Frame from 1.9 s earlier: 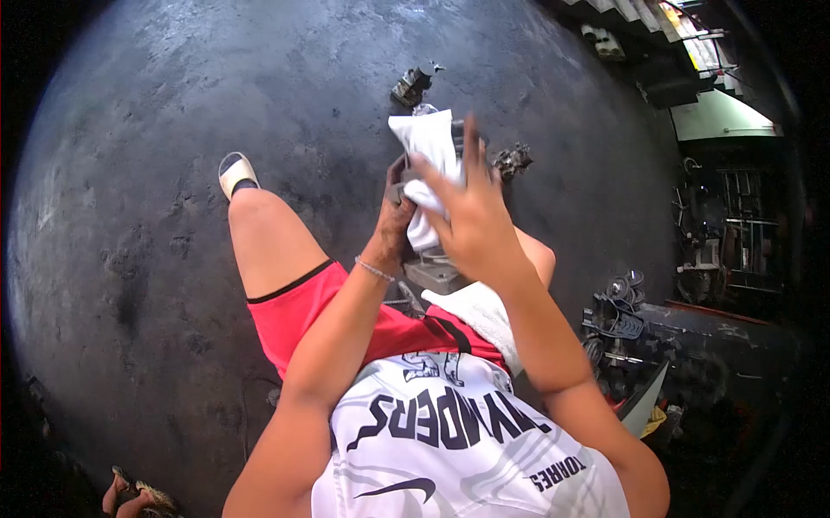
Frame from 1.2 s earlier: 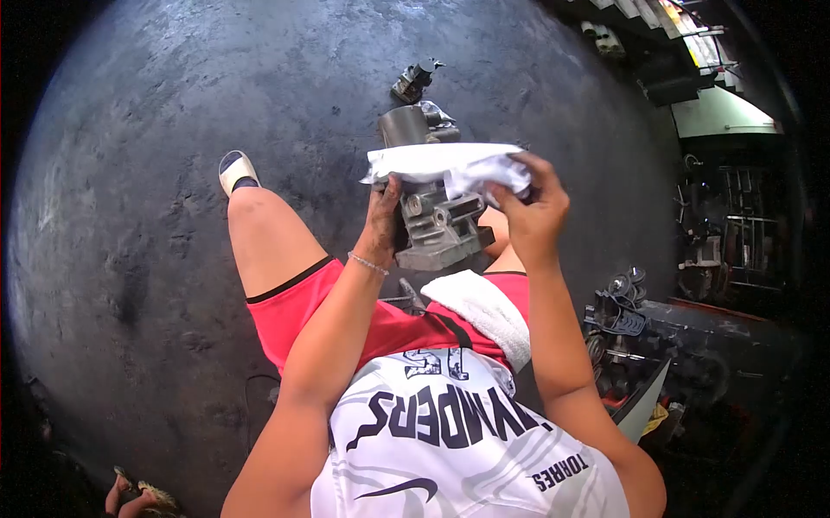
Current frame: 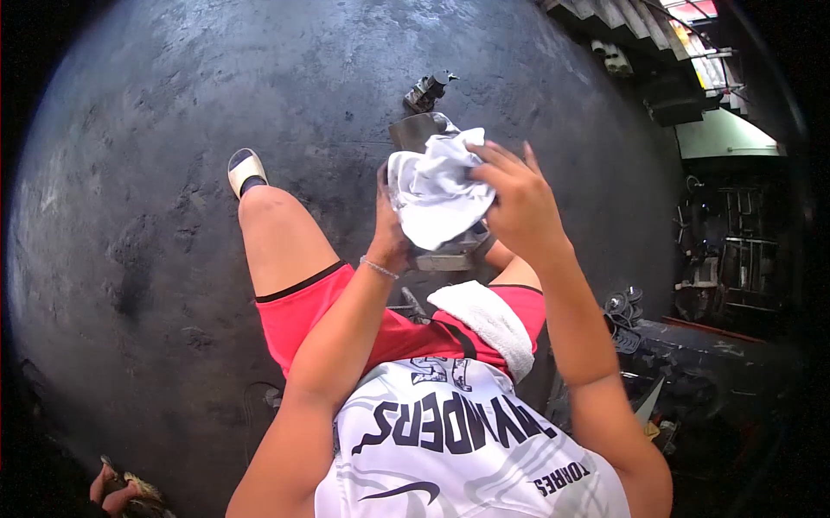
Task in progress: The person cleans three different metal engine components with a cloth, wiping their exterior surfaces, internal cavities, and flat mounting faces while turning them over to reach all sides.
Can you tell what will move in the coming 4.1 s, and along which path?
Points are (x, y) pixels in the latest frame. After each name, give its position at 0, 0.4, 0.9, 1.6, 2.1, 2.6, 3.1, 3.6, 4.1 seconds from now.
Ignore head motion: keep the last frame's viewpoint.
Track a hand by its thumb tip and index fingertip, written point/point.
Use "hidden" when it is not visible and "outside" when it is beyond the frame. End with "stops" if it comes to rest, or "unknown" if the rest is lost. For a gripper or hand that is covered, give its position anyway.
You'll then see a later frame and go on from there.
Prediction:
gray metal valve housing with cylindrical end: (434, 201) (417, 189) (434, 223) (420, 210) (417, 197) (424, 202) (430, 233) (411, 225) (411, 236)
white wiping cloth: (438, 190) (453, 200) (491, 192) (475, 224) (451, 219) (481, 206) (474, 287) (519, 251) (456, 184)
left hand: (416, 181)/(411, 161) (400, 191)/(396, 164) (409, 218)/(431, 201) (403, 209)/(420, 195) (399, 183)/(432, 182) (410, 189)/(422, 178) (485, 268)/(435, 124) (381, 206)/(401, 179) (388, 207)/(419, 193)
right hand: (488, 193)/(472, 173) (463, 208)/(503, 158) (508, 185)/(501, 170) (428, 273)/(465, 244) (439, 279)/(448, 250) (480, 211)/(458, 211) (471, 243)/(458, 230) (513, 248)/(515, 235) (423, 218)/(434, 177)

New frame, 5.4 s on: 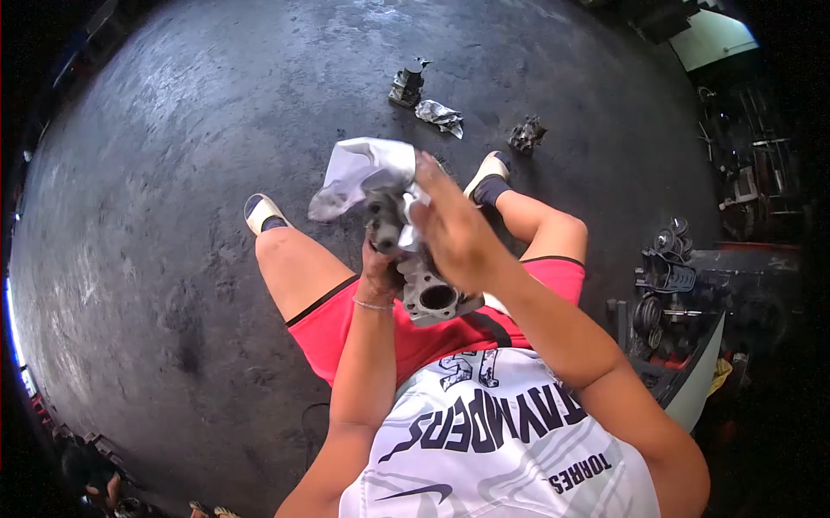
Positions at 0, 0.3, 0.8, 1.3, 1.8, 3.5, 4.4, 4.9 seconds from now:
gray metal valve housing with cylindrical end: (412, 256) (432, 269) (433, 260) (433, 251) (426, 257) (390, 250) (406, 232) (399, 229)
white wiping cloth: (367, 172) (368, 204) (408, 160) (385, 196) (389, 209) (400, 211) (413, 191) (393, 222)
left hand: (399, 249)/(393, 203) (425, 259)/(423, 206) (442, 253)/(430, 211) (443, 261)/(425, 215) (442, 276)/(423, 214) (346, 247)/(361, 213) (376, 211)/(385, 187) (351, 210)/(384, 186)
right hand: (407, 214)/(414, 169) (395, 217)/(404, 217) (398, 209)/(398, 204) (369, 203)/(383, 188) (399, 202)/(388, 192) (390, 177)/(381, 162) (411, 190)/(408, 173) (410, 222)/(403, 211)

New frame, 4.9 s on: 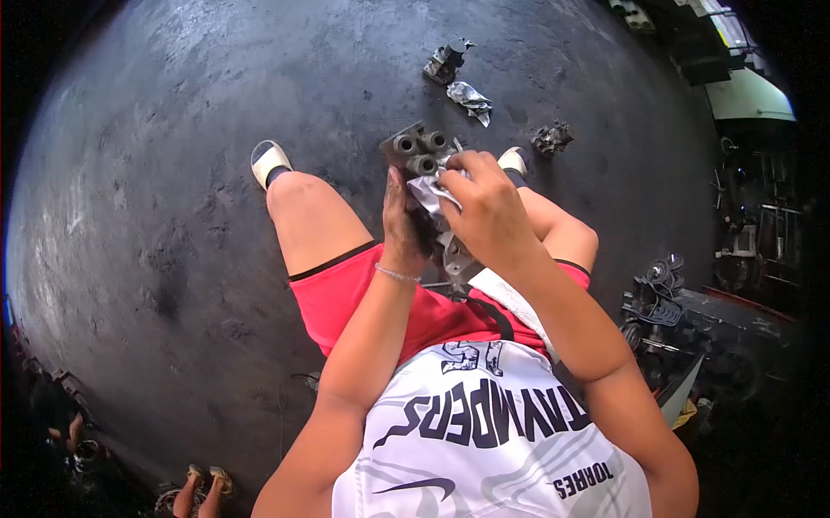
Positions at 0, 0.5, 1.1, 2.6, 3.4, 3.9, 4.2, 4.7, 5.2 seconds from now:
gray metal valve housing with cylindrical end: (431, 201) (425, 195) (430, 202) (397, 168) (375, 172) (388, 177) (395, 187) (445, 183) (443, 175)
white wiping cloth: (432, 192) (429, 191) (461, 172) (419, 211) (443, 206) (460, 182) (470, 181) (501, 188) (516, 170)
left hand: (385, 171)/(424, 154) (385, 166)/(417, 155) (366, 169)/(407, 148) (354, 160)/(387, 139) (321, 163)/(368, 129) (328, 159)/(376, 130) (334, 160)/(380, 136) (387, 173)/(395, 128) (391, 153)/(425, 135)
right hand: (449, 196)/(445, 183) (434, 204)/(428, 189) (476, 190)/(469, 171) (422, 196)/(427, 181) (447, 204)/(452, 180) (465, 143)/(453, 143) (498, 169)/(453, 168) (508, 186)/(479, 180) (497, 178)/(498, 172)

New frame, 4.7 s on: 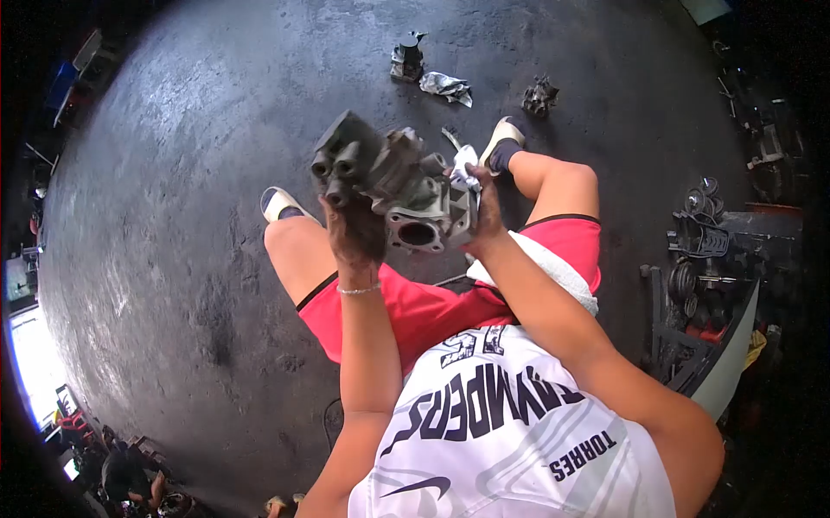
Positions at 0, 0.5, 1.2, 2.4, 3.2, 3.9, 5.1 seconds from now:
gray metal valve housing with cylindrical end: (396, 185) (387, 180) (371, 179) (365, 170) (369, 174) (368, 173) (390, 194)
white wiping cloth: (464, 168) (449, 149) (416, 141) (382, 194) (409, 217) (406, 212) (419, 152)
left hand: (322, 201)/(328, 154) (335, 177)/(373, 146) (347, 177)/(377, 149) (354, 211)/(378, 180) (344, 191)/(364, 166) (342, 192)/(363, 166) (342, 194)/(375, 162)
right hand: (471, 163)/(440, 169) (427, 165)/(434, 157) (407, 176)/(411, 125) (382, 197)/(372, 155) (407, 217)/(385, 178) (412, 208)/(390, 166) (425, 130)/(411, 119)

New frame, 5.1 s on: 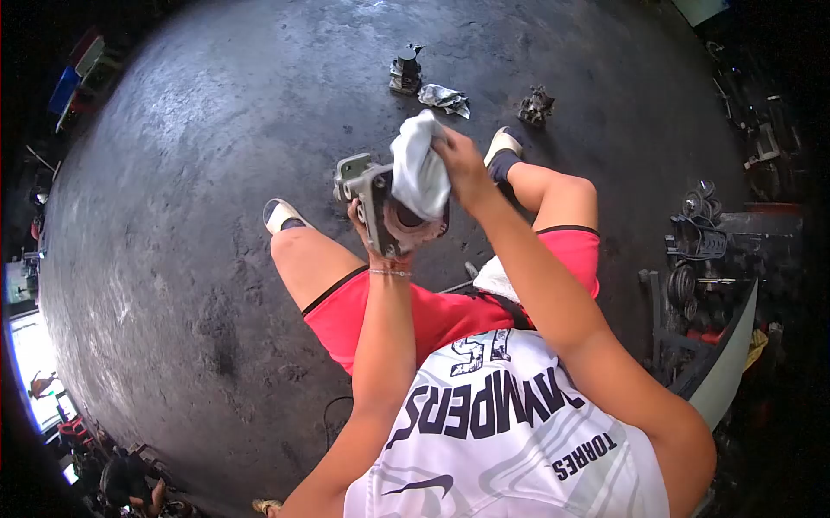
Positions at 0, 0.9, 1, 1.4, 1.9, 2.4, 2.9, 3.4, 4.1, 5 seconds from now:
gray metal valve housing with cylindrical end: (392, 205) (387, 211) (393, 213) (404, 209) (428, 232) (428, 224) (405, 208) (411, 208) (428, 235) (426, 224)
white wiping cloth: (419, 164) (410, 186) (407, 179) (426, 175) (379, 179) (399, 164) (475, 190) (502, 184) (482, 223) (476, 153)
left hand: (345, 206)/(376, 174) (363, 210)/(380, 182) (378, 212)/(386, 180) (406, 213)/(400, 186) (424, 221)/(423, 192) (422, 240)/(424, 199) (387, 201)/(412, 178) (397, 200)/(415, 183) (443, 272)/(421, 194) (430, 242)/(413, 209)
right hand: (425, 143)/(411, 133) (385, 205)/(408, 169) (383, 210)/(410, 174) (407, 181)/(413, 177) (379, 215)/(369, 145) (409, 150)/(402, 174) (482, 204)/(471, 190) (519, 186)/(499, 178) (479, 229)/(439, 223) (472, 159)/(475, 122)

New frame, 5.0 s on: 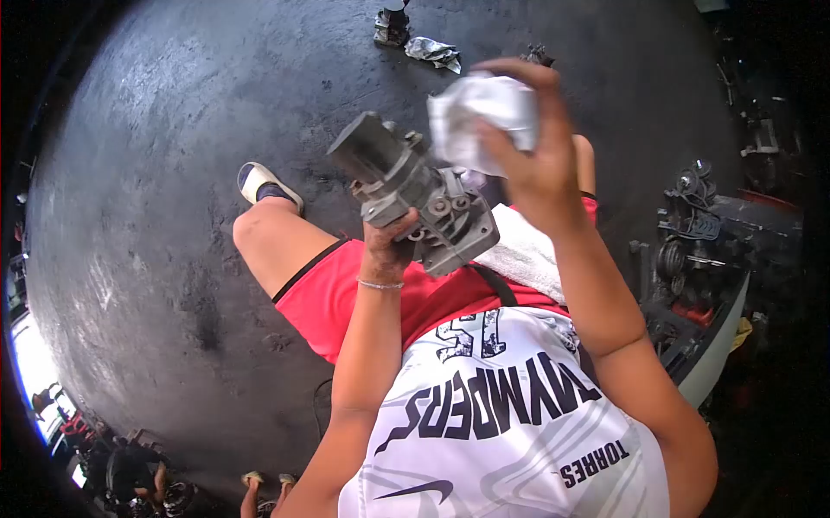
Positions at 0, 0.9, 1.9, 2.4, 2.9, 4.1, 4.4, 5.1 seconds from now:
gray metal valve housing with cylindrical end: (412, 194) (410, 204) (402, 193) (399, 191) (394, 189) (384, 181) (388, 183) (384, 192)
white wiping cloth: (480, 123) (369, 120) (407, 133) (406, 164) (412, 172) (452, 129) (400, 164) (410, 168)
left hand: (416, 216)/(397, 176) (414, 207)/(410, 180) (399, 198)/(398, 171) (404, 197)/(403, 168) (396, 195)/(394, 171) (349, 192)/(375, 159) (351, 205)/(380, 162) (370, 188)/(386, 165)
right hand: (474, 130)/(481, 84) (387, 108)/(366, 93) (413, 170)/(405, 159) (412, 184)/(406, 171) (423, 196)/(417, 183) (494, 107)/(488, 103) (487, 209)/(475, 165) (454, 199)/(446, 180)

